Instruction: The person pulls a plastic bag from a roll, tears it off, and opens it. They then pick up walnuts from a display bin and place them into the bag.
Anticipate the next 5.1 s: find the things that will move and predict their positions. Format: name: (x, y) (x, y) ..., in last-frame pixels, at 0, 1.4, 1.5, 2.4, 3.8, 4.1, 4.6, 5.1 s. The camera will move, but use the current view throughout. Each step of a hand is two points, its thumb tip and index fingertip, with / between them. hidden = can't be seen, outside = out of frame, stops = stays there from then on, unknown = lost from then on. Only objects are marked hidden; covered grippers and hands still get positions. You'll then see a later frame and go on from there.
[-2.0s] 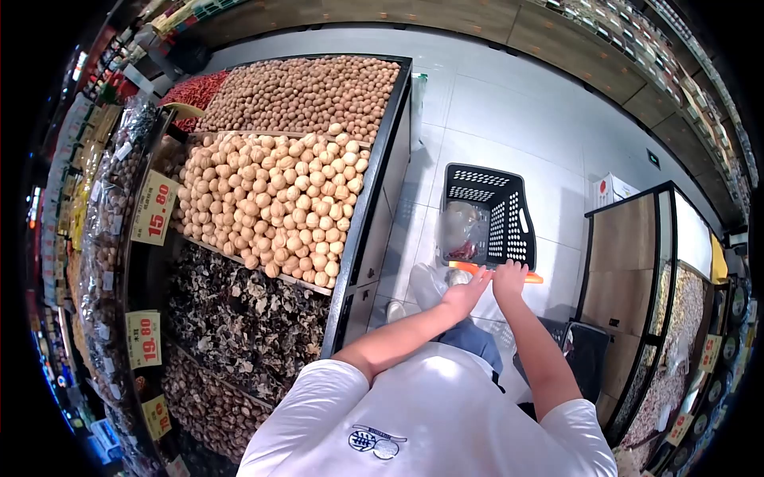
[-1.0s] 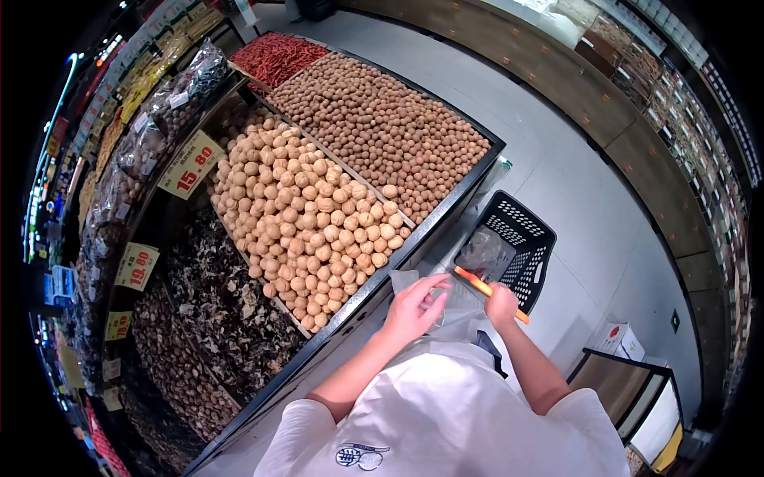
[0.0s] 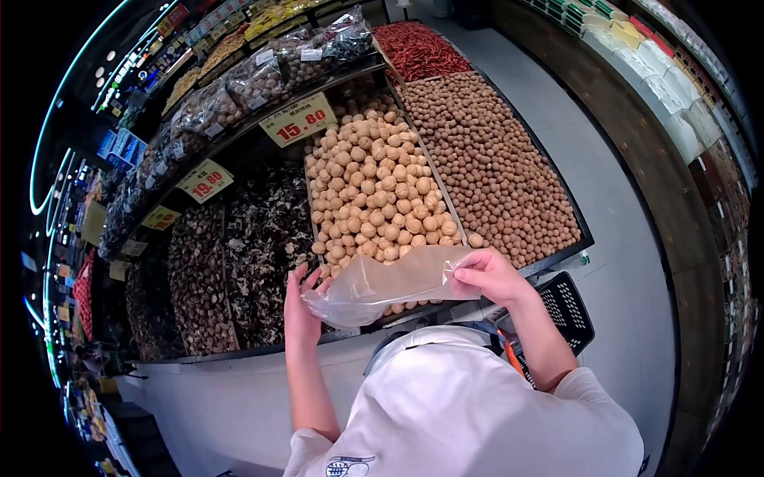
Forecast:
clear plastic bag: (388, 283) (375, 252) (375, 255) (379, 240) (298, 304) (290, 359) (312, 374) (321, 357)
left hand: (289, 275)/(305, 267) (289, 264)/(282, 253) (284, 265)/(276, 253) (242, 260)/(254, 261) (195, 318)/(202, 319) (198, 359)/(202, 363) (310, 395)/(301, 392) (311, 363)/(307, 362)
right hand: (456, 273)/(447, 273) (459, 239)/(446, 232) (458, 242)/(446, 234) (509, 244)/(493, 216) (388, 301)/(382, 304) (351, 357)/(352, 359) (317, 402)/(332, 398) (322, 365)/(348, 361)

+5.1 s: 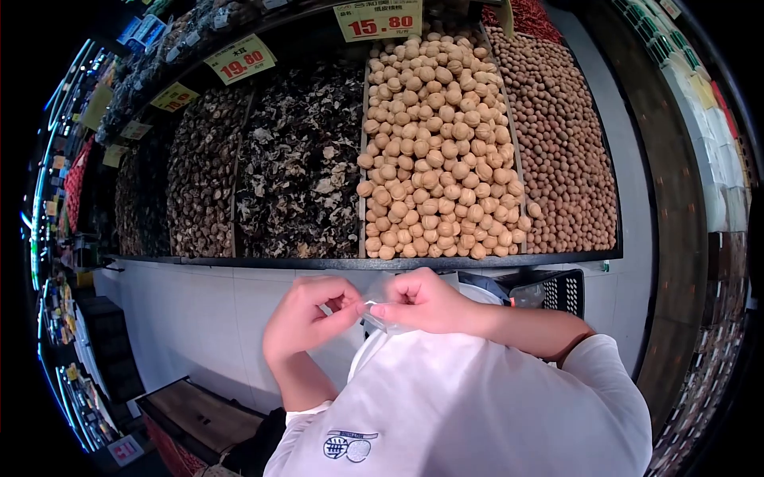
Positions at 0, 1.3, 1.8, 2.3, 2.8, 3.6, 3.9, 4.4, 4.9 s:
clear plastic bag: (375, 304) (345, 261) (331, 275) (337, 288) (372, 270) (425, 282) (456, 269) (443, 269) (423, 272)
left hand: (362, 310)/(355, 308) (349, 273)/(336, 266) (320, 273)/(305, 294) (315, 295)/(303, 305) (348, 265)/(331, 279) (390, 293)/(381, 282) (415, 287)/(408, 271) (425, 281)/(423, 272) (393, 273)/(389, 260)
right hand: (374, 313)/(404, 313) (365, 257)/(383, 273) (341, 275)/(354, 285) (361, 281)/(374, 291) (393, 277)/(406, 284) (451, 279)/(455, 264) (462, 302)/(451, 296) (445, 305)/(441, 304) (435, 301)/(418, 293)

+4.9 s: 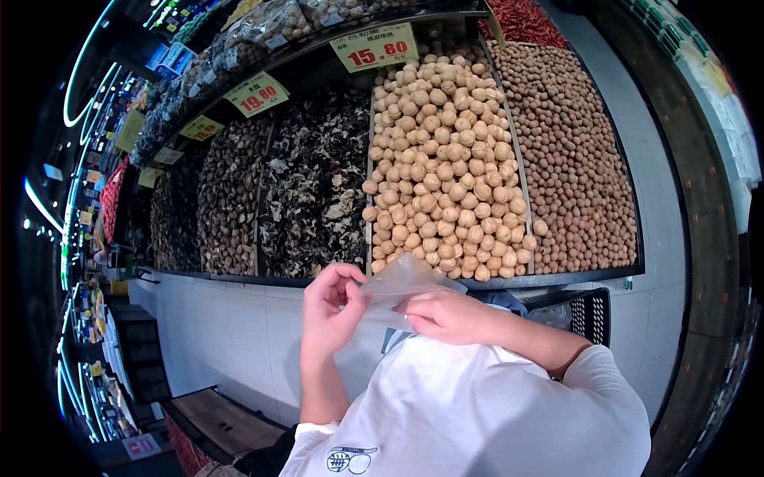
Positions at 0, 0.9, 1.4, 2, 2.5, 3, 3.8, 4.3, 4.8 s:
clear plastic bag: (400, 292) (410, 291) (423, 288) (402, 292) (407, 286) (416, 293) (374, 331) (407, 322) (342, 308)
left hand: (367, 292)/(362, 280) (413, 329)/(394, 324) (384, 302)/(370, 304) (313, 287)/(324, 303) (339, 299)/(344, 293) (350, 316)/(343, 304) (323, 313)/(318, 285) (397, 363)/(406, 328) (447, 377)/(461, 356)
right hand: (415, 321)/(401, 313) (441, 328)/(428, 320) (460, 319)/(453, 309) (473, 312)/(469, 308) (487, 300)/(485, 298) (502, 292)/(496, 291) (414, 393)/(402, 378) (407, 358)/(387, 340) (370, 349)/(352, 334)

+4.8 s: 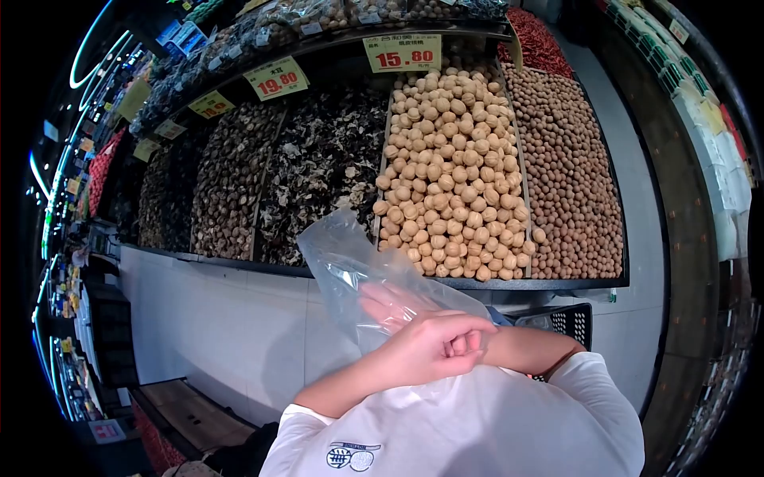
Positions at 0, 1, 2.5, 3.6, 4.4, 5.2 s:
clear plastic bag: (370, 284) (370, 277) (387, 162) (405, 193) (380, 194) (373, 204)
left hand: (476, 352)/(491, 330) (476, 343)/(494, 327) (391, 226)/(392, 230) (263, 188)/(286, 190) (271, 194)/(280, 215) (279, 202)/(288, 210)
right hand: (388, 331)/(374, 314) (345, 290)/(342, 255) (350, 152)/(342, 116) (333, 194)/(329, 144) (357, 198)/(343, 145) (388, 147)/(351, 174)

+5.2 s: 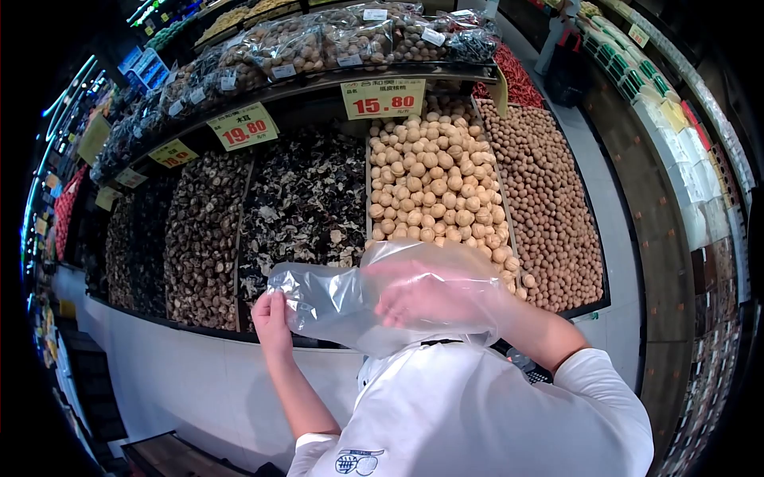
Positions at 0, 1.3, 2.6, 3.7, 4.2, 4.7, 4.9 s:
clear plastic bag: (388, 298) (455, 320) (479, 312) (445, 285) (470, 262) stops
left hand: (274, 290)/(285, 298) (453, 321)/(443, 313) (390, 270)/(380, 270) (306, 240)/(310, 226) (396, 303)/(391, 280) (404, 302)/(397, 285) (408, 306)/(403, 284)
right hand: (418, 259)/(367, 276) (408, 329)/(371, 303) (418, 314)/(392, 307) (420, 307)/(386, 320) (443, 267)/(396, 291) (452, 261)/(397, 293) (441, 278)/(396, 295)

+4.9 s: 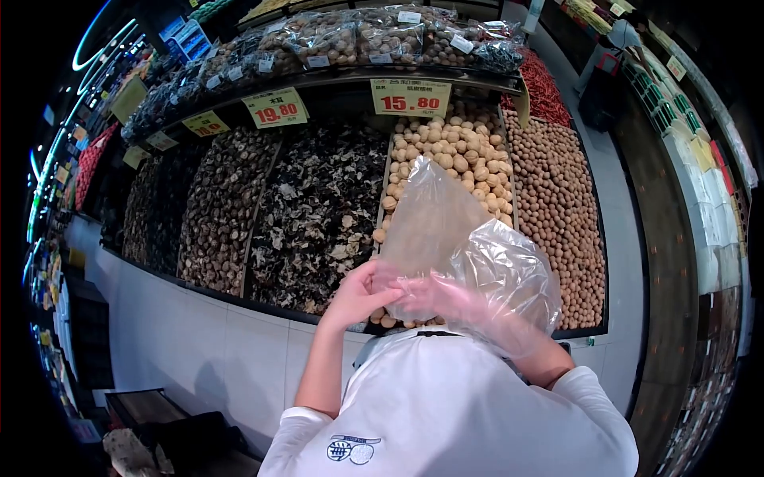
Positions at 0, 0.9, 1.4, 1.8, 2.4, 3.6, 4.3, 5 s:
clear plastic bag: (463, 260) (462, 265) (460, 279) (455, 278) (459, 278) (361, 274) (304, 278) (277, 317)
left hand: (398, 292)/(397, 271) (388, 277)/(396, 267) (394, 288)/(404, 282) (379, 272)/(394, 275) (378, 275)/(391, 280) (258, 267)/(273, 284) (211, 289)/(222, 274) (191, 333)/(216, 344)
right hand: (431, 269)/(390, 281) (447, 259)/(396, 278) (451, 260)/(395, 270) (443, 266)/(389, 284) (422, 276)/(378, 304) (450, 303)/(441, 276) (446, 291)/(438, 286) (377, 324)/(376, 326)

